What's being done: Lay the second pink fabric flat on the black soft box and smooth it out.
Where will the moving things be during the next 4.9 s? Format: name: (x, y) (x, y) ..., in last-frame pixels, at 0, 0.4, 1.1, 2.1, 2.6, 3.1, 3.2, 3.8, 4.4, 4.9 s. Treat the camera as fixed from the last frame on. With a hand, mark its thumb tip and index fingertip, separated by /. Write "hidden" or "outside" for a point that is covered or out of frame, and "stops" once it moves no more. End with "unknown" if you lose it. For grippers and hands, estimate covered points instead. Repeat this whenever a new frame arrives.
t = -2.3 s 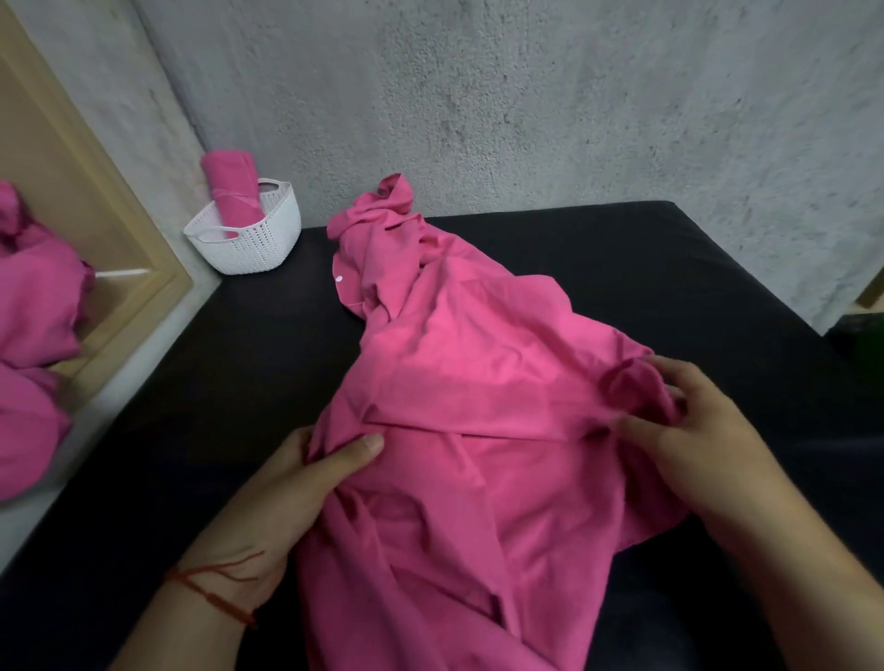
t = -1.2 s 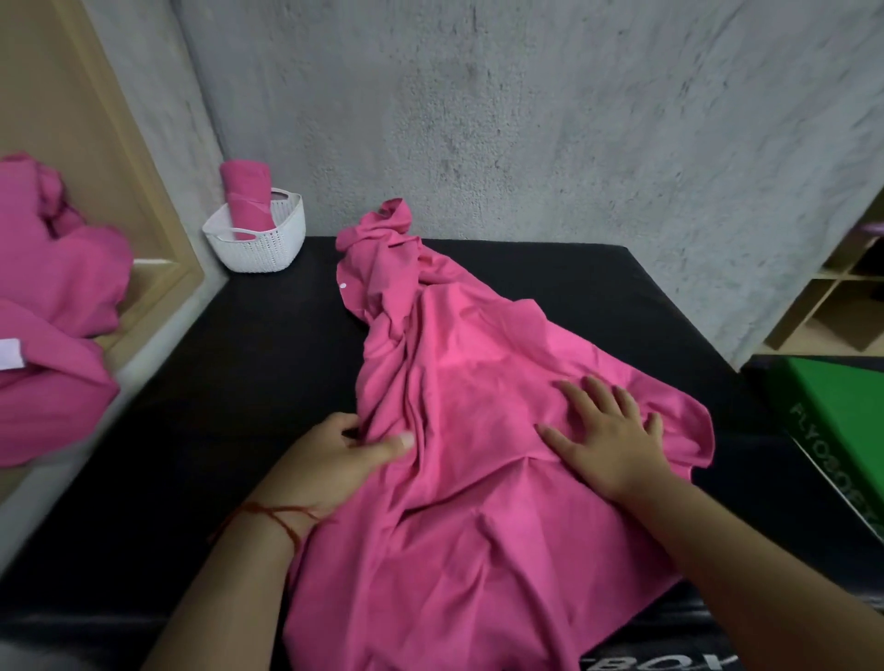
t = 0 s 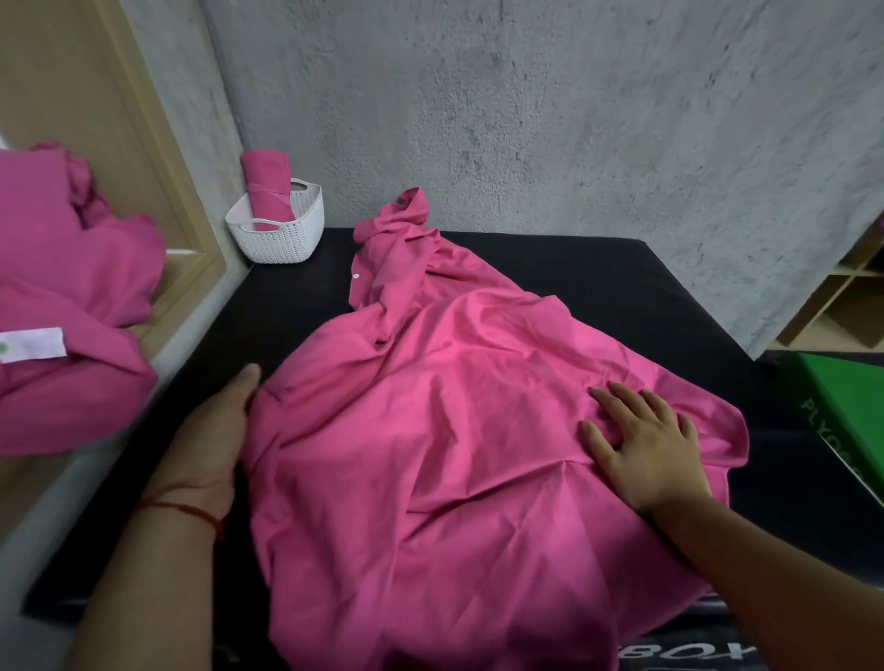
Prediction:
large pink fabric: (470, 450) (455, 459) (478, 481) (532, 533) (514, 535) (497, 499) (495, 491) (501, 446) (524, 445) (514, 436)
left hand: (283, 372)/(291, 397) (212, 420)/(189, 428) (204, 546)/(192, 561) (15, 589)/(46, 606) (359, 545)/(311, 508) (389, 471)/(349, 447) (393, 448)/(357, 430) (488, 385)/(453, 343) (560, 446)/(551, 395) (434, 309)/(402, 320)
right hand: (587, 423)/(595, 389) (590, 421)/(599, 391) (717, 529)/(745, 537) outside (825, 582)/(843, 604) (704, 439)/(701, 455) (686, 418)/(682, 435) (690, 386)/(672, 373) (636, 391)/(642, 367) (603, 405)/(603, 376)

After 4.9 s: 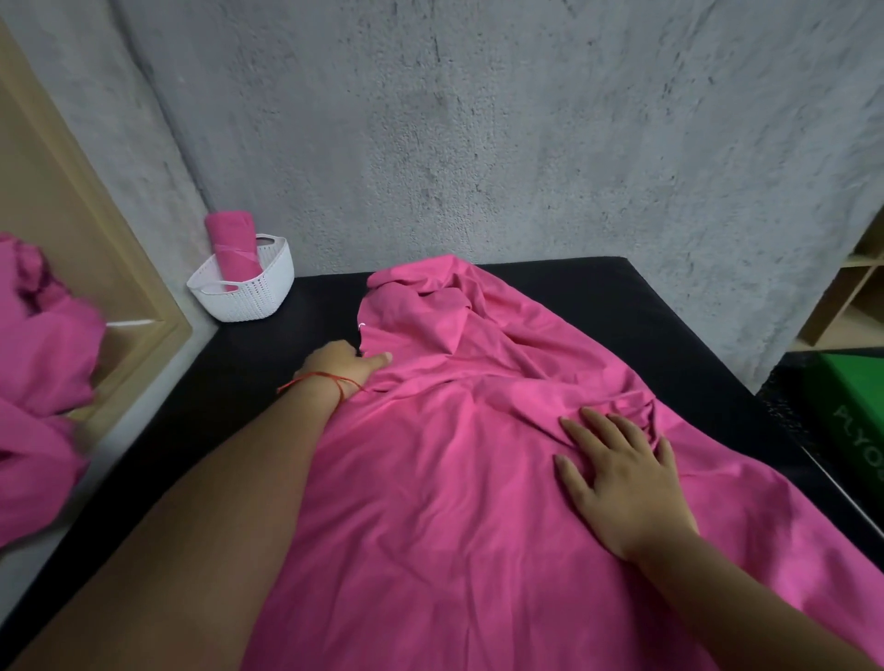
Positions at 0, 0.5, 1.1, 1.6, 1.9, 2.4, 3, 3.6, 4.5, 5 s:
large pink fabric: (477, 491) (462, 481) (477, 482) (472, 455) (466, 452) (461, 467) (454, 465) (423, 475) (414, 476) (464, 445)
left hand: (390, 357)/(361, 371) (259, 352)/(237, 342) (442, 405)/(428, 377) (434, 393)/(409, 359) (417, 380)/(388, 346) (425, 386)/(434, 365) (432, 350)/(410, 342) (308, 382)/(288, 382) (339, 426)/(314, 397) (341, 430)/(314, 410)
right hand: (563, 456)/(568, 419) (564, 457)/(572, 414) (577, 432)/(575, 427) (567, 337)/(564, 346) (495, 335)/(481, 323) (456, 418)/(441, 426) (462, 390)/(466, 386) (447, 392)/(432, 385) (473, 362)/(466, 356) (539, 255)/(542, 261)

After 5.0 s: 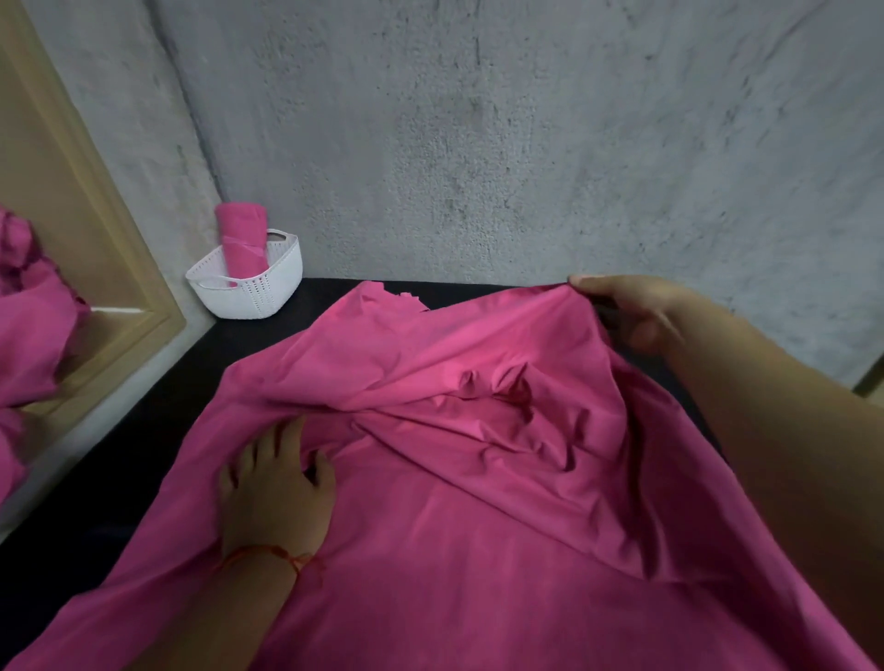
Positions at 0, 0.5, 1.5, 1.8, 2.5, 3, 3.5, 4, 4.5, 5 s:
large pink fabric: (456, 498) (470, 500) (460, 599) outside outside (452, 665) (445, 539) (453, 477) (462, 480) (459, 484)
left hand: (320, 462)/(294, 433) (317, 465)/(297, 439) (249, 572)/(257, 554) outside outside (254, 472)/(261, 440) (313, 350)/(340, 332) (304, 279)/(310, 290) (378, 353)/(359, 339) (297, 350)/(274, 338)
right hand: (566, 288)/(568, 296) (692, 330)/(694, 312) (671, 593)/(675, 507) outside/(705, 583) outside/(710, 622) (650, 492)/(650, 485) (559, 392)/(573, 387) (649, 287)/(652, 308) (607, 355)/(620, 343) (599, 364)/(613, 340)

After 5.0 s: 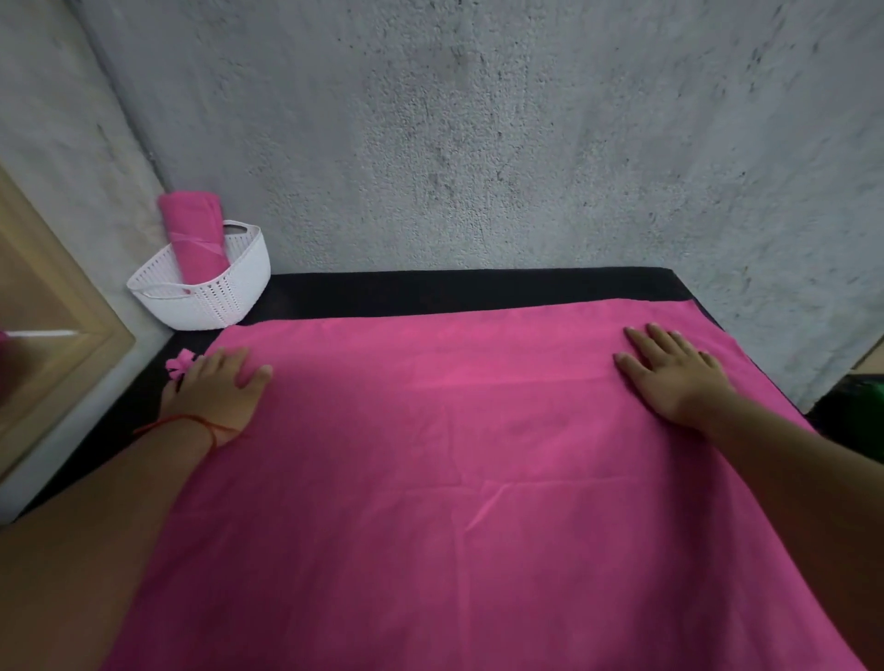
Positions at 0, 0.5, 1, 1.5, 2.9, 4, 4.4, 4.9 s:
large pink fabric: (470, 505) (463, 495) (462, 492) (463, 487) (479, 441) (479, 438) stops
left hand: (270, 365)/(242, 350) (277, 363)/(262, 368) (281, 382)/(289, 356) (292, 366)/(289, 368) (330, 297)/(312, 298) (365, 303)/(351, 292) (370, 292)/(349, 274) (374, 296)/(340, 280)
right hand: (619, 356)/(630, 326) (622, 341)/(629, 344) (630, 335)/(628, 326) (633, 337)/(633, 330) (623, 297)/(625, 300) (609, 295)/(621, 277) (608, 289)/(617, 271) (594, 291)/(614, 277)

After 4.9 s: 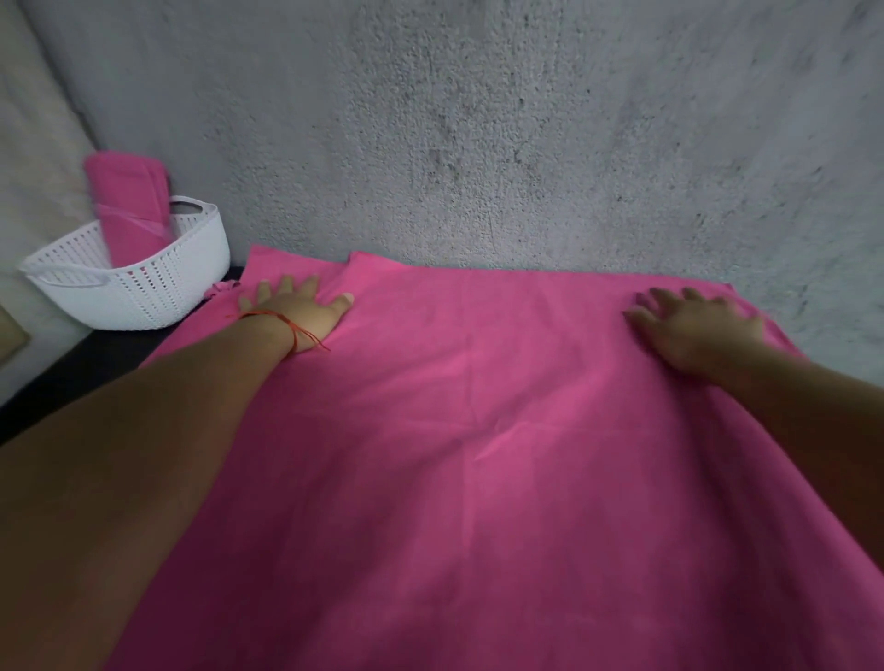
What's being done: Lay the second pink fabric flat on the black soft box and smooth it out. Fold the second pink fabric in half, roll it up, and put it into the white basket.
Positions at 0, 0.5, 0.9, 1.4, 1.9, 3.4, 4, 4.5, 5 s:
large pink fabric: (477, 477) (484, 485) (479, 492) (492, 521) (502, 664) outside outside outside hidden
left hand: (353, 297)/(314, 276) (329, 291)/(278, 279) (384, 326)/(365, 302) (254, 365)/(242, 332) (124, 621)/(144, 503) outside unknown
right hand: (630, 303)/(650, 289) (615, 324)/(643, 298) (608, 319)/(627, 301) (760, 415)/(744, 376) outside unknown

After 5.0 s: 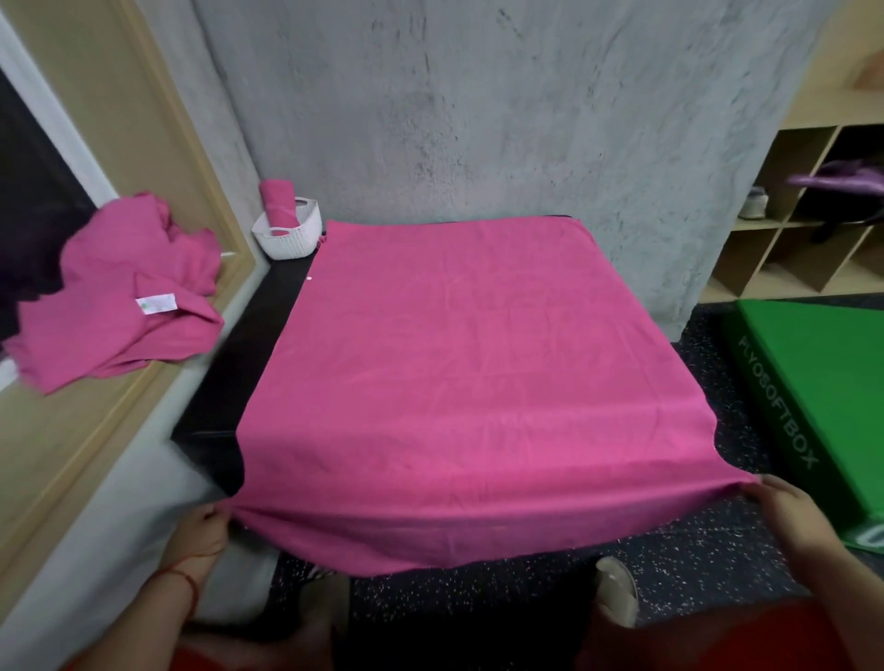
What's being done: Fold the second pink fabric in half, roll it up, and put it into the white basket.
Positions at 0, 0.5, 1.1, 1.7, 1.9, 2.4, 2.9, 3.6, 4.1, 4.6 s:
large pink fabric: (470, 394) (474, 407) (465, 359) (457, 347) (463, 349) (466, 356) (461, 362) (468, 368) (468, 380) (466, 392)
left hand: (223, 510)/(226, 514) (187, 444)/(177, 477) (231, 360)/(231, 370) (265, 372)/(256, 377) (260, 397)/(252, 397) (242, 449)/(230, 450) (265, 473)/(255, 469) (265, 469)/(259, 465) unknown
right hand: (739, 487)/(731, 489) (770, 425)/(784, 423) (694, 323)/(701, 328) (662, 349)/(669, 356) (665, 366)/(687, 372) (664, 442)/(702, 430) (668, 453)/(675, 446) (691, 491)/(684, 492) (704, 453)/(707, 452) (698, 445)/(709, 441)

